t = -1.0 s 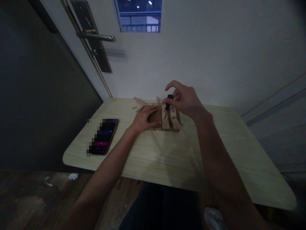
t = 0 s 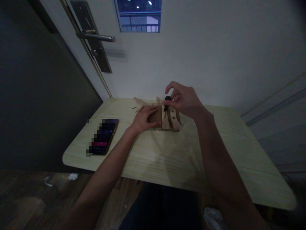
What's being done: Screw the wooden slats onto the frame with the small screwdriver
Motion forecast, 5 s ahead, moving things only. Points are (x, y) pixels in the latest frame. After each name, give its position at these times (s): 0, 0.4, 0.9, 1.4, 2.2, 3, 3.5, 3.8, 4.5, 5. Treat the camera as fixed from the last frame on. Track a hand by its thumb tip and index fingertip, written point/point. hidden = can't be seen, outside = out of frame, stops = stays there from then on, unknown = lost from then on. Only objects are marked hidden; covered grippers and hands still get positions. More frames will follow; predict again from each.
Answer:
right hand: (162, 102)/(164, 98) (163, 99)/(167, 99) (166, 101)/(171, 100) (168, 102)/(164, 101) (168, 99)/(164, 101) (161, 102)/(163, 99) (168, 100)/(178, 103) (166, 101)/(168, 100) (163, 101)/(164, 102) (163, 102)/(170, 102)

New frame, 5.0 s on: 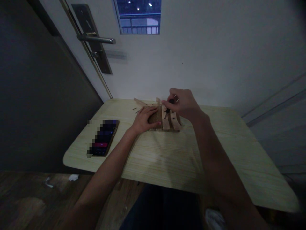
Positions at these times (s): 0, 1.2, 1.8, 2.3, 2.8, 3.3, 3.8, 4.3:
right hand: (163, 103)/(171, 103) (162, 101)/(164, 101) (160, 103)/(172, 102) (163, 103)/(164, 102) (163, 102)/(171, 103) (165, 104)/(162, 100) (160, 105)/(168, 103) (167, 106)/(161, 104)

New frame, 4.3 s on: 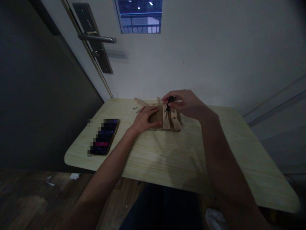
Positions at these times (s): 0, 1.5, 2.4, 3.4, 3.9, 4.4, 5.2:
right hand: (169, 105)/(162, 103) (163, 103)/(171, 101) (162, 104)/(168, 103) (164, 104)/(165, 100) (171, 102)/(167, 99) (167, 102)/(167, 99) (165, 104)/(164, 98)

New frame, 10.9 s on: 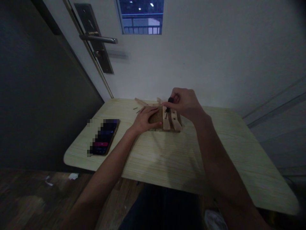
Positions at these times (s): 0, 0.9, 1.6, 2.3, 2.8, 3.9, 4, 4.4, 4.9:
right hand: (159, 103)/(171, 103) (159, 102)/(167, 101) (162, 102)/(173, 102) (167, 103)/(167, 101) (166, 105)/(164, 97) (166, 104)/(165, 101) (169, 105)/(164, 102) (163, 106)/(167, 103) (171, 106)/(164, 103)

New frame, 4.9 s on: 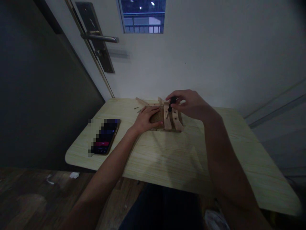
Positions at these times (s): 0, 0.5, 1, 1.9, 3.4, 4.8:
right hand: (173, 105)/(166, 102) (167, 106)/(170, 103) (170, 104)/(168, 102) (173, 103)/(167, 102) (168, 100)/(166, 101) (166, 104)/(173, 103)

